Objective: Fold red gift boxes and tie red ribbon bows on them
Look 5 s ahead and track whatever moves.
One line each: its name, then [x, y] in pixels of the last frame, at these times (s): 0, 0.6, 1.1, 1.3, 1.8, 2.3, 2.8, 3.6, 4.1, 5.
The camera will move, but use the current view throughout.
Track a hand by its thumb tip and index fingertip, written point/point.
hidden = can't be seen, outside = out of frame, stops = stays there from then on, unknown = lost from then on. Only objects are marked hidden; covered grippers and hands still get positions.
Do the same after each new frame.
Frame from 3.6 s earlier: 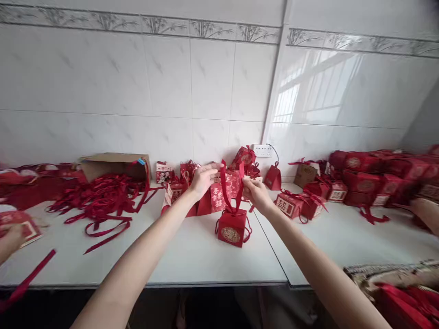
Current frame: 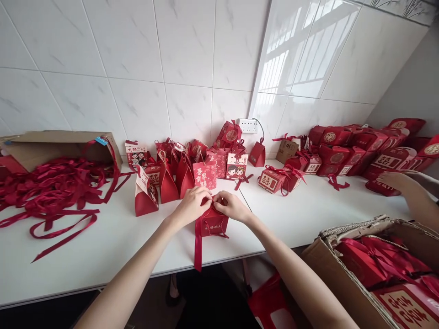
red gift box with rope handles: [212, 220] [215, 222] [215, 223] [215, 222] [216, 222] [218, 221] [225, 220] [229, 221] [243, 224] [243, 224]
red satin ribbon: [200, 224] [201, 224] [201, 223] [200, 224] [202, 223] [203, 221] [221, 204] [225, 201] [237, 201] [247, 201]
left hand: [211, 201]/[212, 204] [213, 201]/[213, 204] [212, 204]/[211, 205] [211, 203]/[211, 205] [213, 203]/[212, 204] [215, 203]/[215, 204] [220, 202]/[221, 203] [220, 202]/[219, 205] [218, 193]/[209, 201] [201, 209]/[200, 206]
right hand: [216, 204]/[215, 205] [218, 204]/[216, 203] [219, 203]/[217, 204] [216, 207]/[217, 206] [216, 200]/[220, 201] [218, 202]/[234, 206] [238, 189]/[240, 205] [246, 182]/[245, 199] [252, 181]/[252, 189] [298, 173]/[294, 177]

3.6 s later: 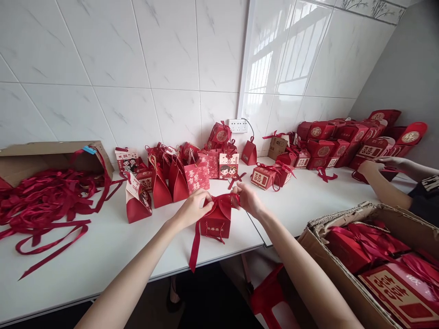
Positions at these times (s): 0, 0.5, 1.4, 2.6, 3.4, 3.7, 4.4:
red gift box with rope handles: [215, 219] [226, 220] stops
red satin ribbon: [215, 201] [226, 200] [235, 199] [230, 198] [238, 201] [238, 209] [229, 207]
left hand: [212, 202]/[210, 205] [208, 194]/[200, 202] [193, 210]/[192, 207] [183, 160]/[182, 173] [199, 171]/[194, 161] [193, 173]/[194, 169] [197, 182]/[194, 181]
right hand: [234, 181]/[235, 198] [239, 179]/[241, 187] [281, 168]/[278, 173] [271, 168]/[269, 171] [314, 162]/[290, 178] [253, 180]/[251, 203] [242, 220]/[247, 221]

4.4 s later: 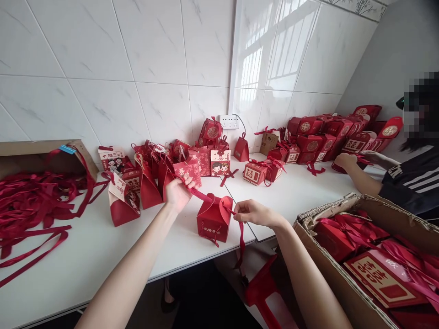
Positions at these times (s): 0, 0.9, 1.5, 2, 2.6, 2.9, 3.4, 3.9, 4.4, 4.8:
red gift box with rope handles: [214, 220] [217, 216] [245, 215] [239, 222] [211, 238] [155, 261] [93, 289] hidden hidden hidden
red satin ribbon: [219, 205] [212, 200] [227, 200] [228, 195] [215, 193] [187, 201] [159, 212] [158, 213] [169, 211] [179, 209]
left hand: [186, 181]/[183, 180] [161, 180]/[160, 179] [208, 150]/[208, 149] [212, 159]/[210, 161] [187, 152]/[185, 155] [160, 157]/[159, 159] [119, 167]/[118, 171] [115, 160]/[115, 165] [144, 155]/[141, 160] [147, 149]/[144, 153]
right hand: [233, 217]/[238, 218] [230, 218]/[231, 230] [261, 203]/[262, 213] [248, 168]/[249, 172] [219, 158]/[221, 152] [199, 156]/[200, 162] [163, 163]/[173, 167] [164, 157]/[172, 166] [166, 159]/[172, 167] [175, 162]/[180, 173]

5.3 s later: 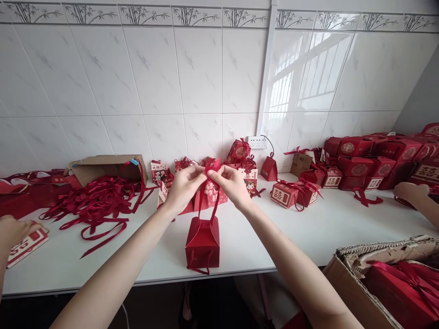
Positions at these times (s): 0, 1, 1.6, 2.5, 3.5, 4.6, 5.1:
red satin ribbon: [211, 183] [200, 185] [202, 189] [203, 215] [206, 228] [204, 232] [204, 234]
left hand: [212, 175]/[209, 175] [202, 171]/[204, 179] [202, 178]/[204, 184] [158, 211]/[154, 216] [192, 230]/[189, 242] [187, 232]/[177, 253] [188, 241]/[175, 244]
right hand: [208, 172]/[217, 180] [203, 190]/[208, 186] [206, 185]/[201, 179] [251, 205]/[255, 204] [219, 219]/[224, 232] [216, 226]/[225, 238] [217, 231]/[226, 240]

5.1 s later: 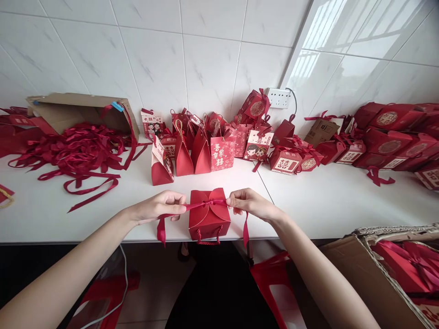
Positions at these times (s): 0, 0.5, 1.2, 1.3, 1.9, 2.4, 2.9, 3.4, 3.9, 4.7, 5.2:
red gift box with rope handles: [209, 215] [209, 215] [209, 216] [209, 216] [211, 219] [211, 220] [212, 223] stops
left hand: [188, 209]/[173, 211] [187, 213]/[174, 214] [187, 215]/[174, 215] [192, 213]/[183, 216] [194, 216]/[185, 220] [192, 209]/[180, 220] [192, 213]/[193, 207] [195, 194]/[200, 198] [187, 212]/[187, 210] [204, 194]/[202, 197] [205, 209]/[207, 202]
right hand: [225, 202]/[232, 210] [229, 205]/[234, 213] [229, 206]/[234, 213] [227, 206]/[233, 213] [231, 212]/[236, 217] [229, 204]/[234, 212] [210, 198]/[209, 206] [213, 202]/[208, 201] [212, 201]/[211, 196] [208, 203]/[218, 201] [212, 201]/[218, 202]

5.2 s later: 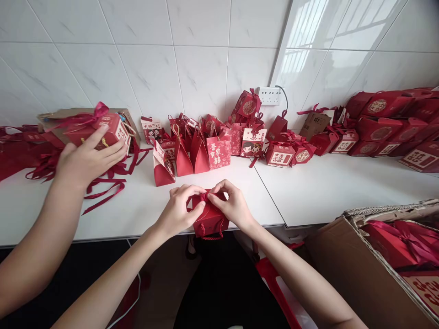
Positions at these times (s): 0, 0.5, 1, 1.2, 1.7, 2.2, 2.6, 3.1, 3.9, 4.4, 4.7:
left hand: [204, 201]/[205, 195] [208, 195]/[205, 195] [206, 197]/[203, 199] [201, 195]/[199, 200] [197, 205]/[193, 206] [198, 206]/[192, 213] stops
right hand: [209, 194]/[214, 195] [211, 193]/[212, 195] [211, 201]/[211, 201] [215, 198]/[213, 201] [223, 196]/[229, 204] [219, 204]/[224, 206] [216, 200]/[227, 210] [217, 201]/[226, 209] [217, 199]/[217, 202] [216, 202]/[218, 205] [213, 198]/[212, 201]

